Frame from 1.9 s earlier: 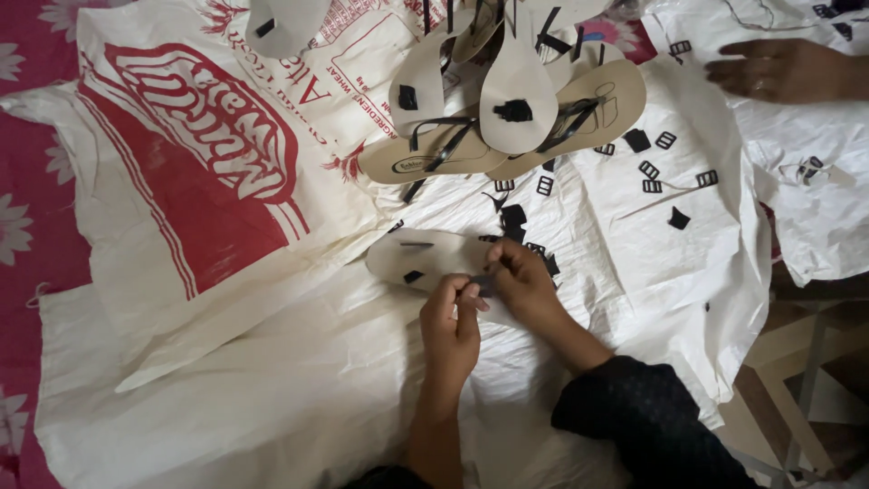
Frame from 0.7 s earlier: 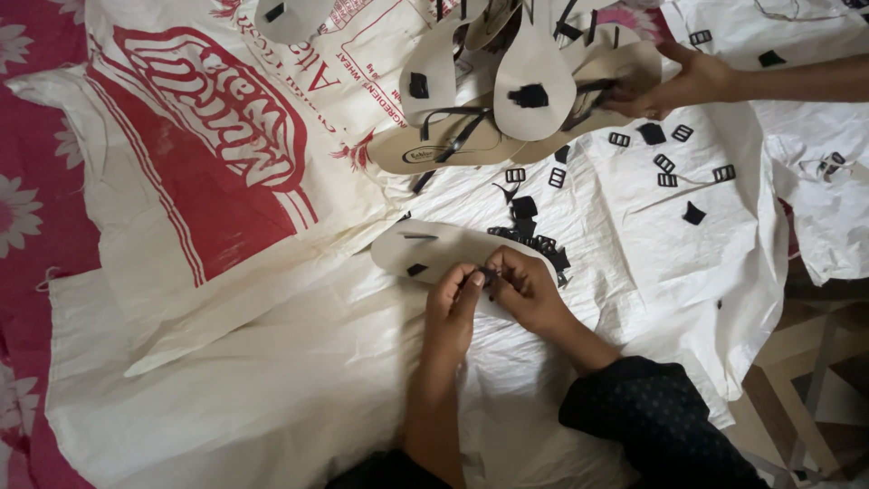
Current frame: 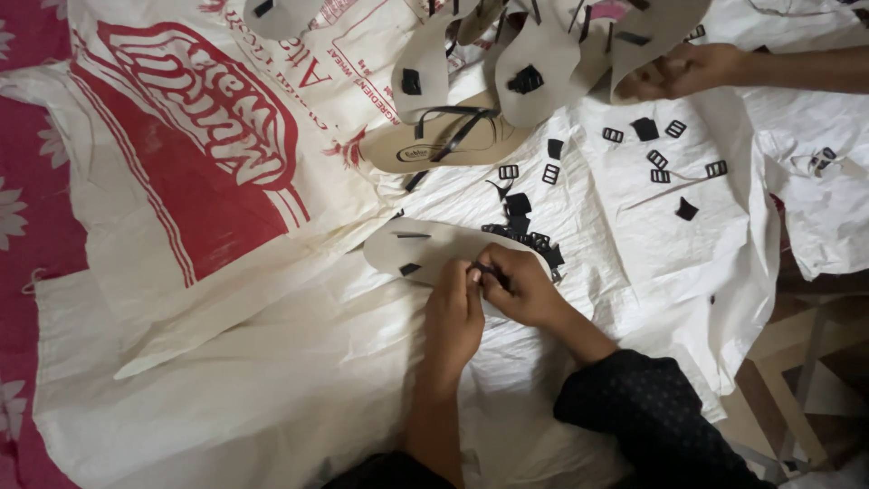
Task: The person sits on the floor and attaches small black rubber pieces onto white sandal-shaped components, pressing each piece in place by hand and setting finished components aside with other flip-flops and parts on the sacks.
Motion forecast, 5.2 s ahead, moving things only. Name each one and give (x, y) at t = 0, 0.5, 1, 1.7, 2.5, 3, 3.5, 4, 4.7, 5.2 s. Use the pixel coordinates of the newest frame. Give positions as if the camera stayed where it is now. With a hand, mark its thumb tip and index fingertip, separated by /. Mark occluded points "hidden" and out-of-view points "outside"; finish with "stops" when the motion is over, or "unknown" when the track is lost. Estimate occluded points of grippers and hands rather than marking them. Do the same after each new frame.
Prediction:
small black rubber piece: (482, 270) (479, 275) (476, 269) (477, 260) (478, 271) (480, 269) (478, 273) (478, 266) (474, 294) (479, 285)
left hand: (475, 272)/(474, 274) (472, 272)/(482, 285) (468, 270)/(482, 275) (472, 268)/(472, 265) (473, 274)/(476, 278) (471, 275)/(476, 275) (464, 269)/(473, 279) (469, 267)/(472, 262) (470, 293)/(470, 305) (467, 286)/(471, 295)
right hand: (486, 276)/(486, 274) (486, 282)/(485, 281) (485, 273)/(481, 273) (484, 265)/(486, 265) (486, 275)/(483, 278) (490, 279)/(481, 260) (488, 271)/(486, 264) (484, 273)/(480, 261) (481, 301)/(486, 303) (485, 297)/(488, 293)

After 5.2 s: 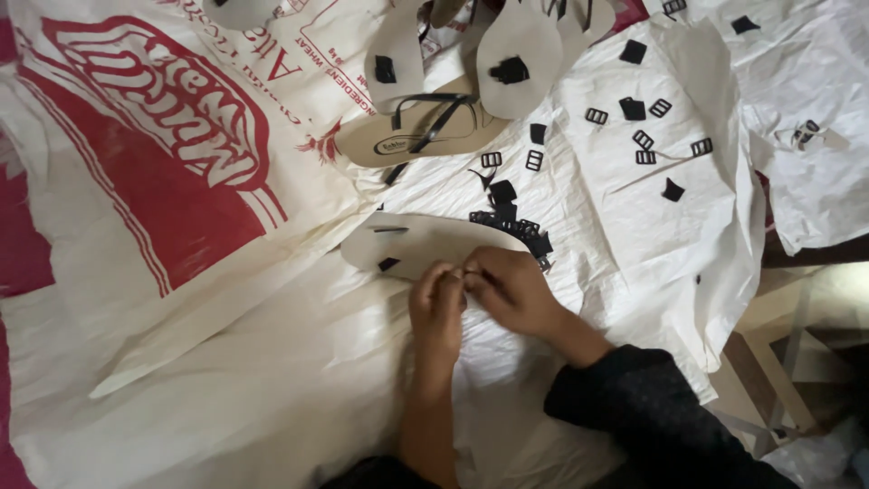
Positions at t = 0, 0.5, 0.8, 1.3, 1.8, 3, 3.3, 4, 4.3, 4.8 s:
small black rubber piece: (462, 273) (459, 274) (460, 280) (464, 274) (470, 257) (475, 269) (470, 253) (476, 265) (479, 271) (466, 269)
left hand: (450, 274)/(455, 284) (453, 274)/(458, 283) (454, 272)/(456, 279) (448, 264)/(459, 282) (465, 264)/(467, 265) (462, 267)/(467, 267) (466, 266)/(467, 260) (471, 275)/(472, 266) (473, 282)/(477, 270) (462, 277)/(462, 268)
right hand: (468, 285)/(471, 282) (459, 284)/(465, 287) (465, 287)/(460, 276) (473, 280)/(469, 259) (483, 258)/(484, 259) (488, 260)/(482, 266) (489, 259)/(488, 249) (482, 273)/(484, 262) (482, 279)/(489, 271) (515, 225)/(515, 224)

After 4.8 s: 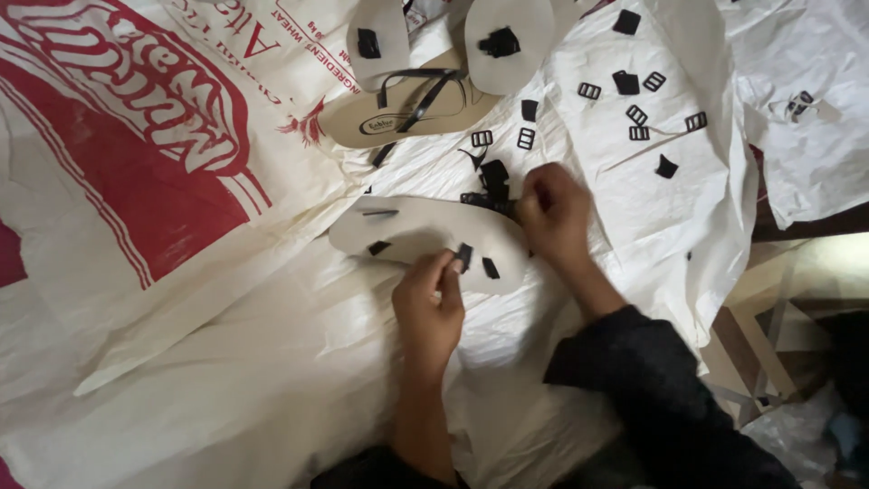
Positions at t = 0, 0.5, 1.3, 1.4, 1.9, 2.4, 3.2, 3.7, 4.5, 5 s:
small black rubber piece: (463, 255) (459, 251) (460, 256) (460, 257) (460, 258) (471, 258) (465, 256) (456, 257) (445, 267) (442, 262)
left hand: (458, 263)/(459, 254) (453, 259)/(451, 254) (457, 261)/(457, 258) (453, 265)/(458, 263) (454, 261)/(462, 262) (467, 272)/(465, 264) (457, 259)/(457, 261) (448, 260)/(449, 263) (431, 268)/(442, 266) (427, 265)/(439, 260)
right hand: (513, 209)/(513, 208) (488, 232)/(483, 228) (473, 259)/(472, 257) (472, 262)/(470, 263) (466, 266)/(468, 264) (478, 255)/(478, 259) (464, 263)/(478, 268) (463, 262)/(467, 262) (454, 276)/(454, 281) (454, 281)/(455, 282)

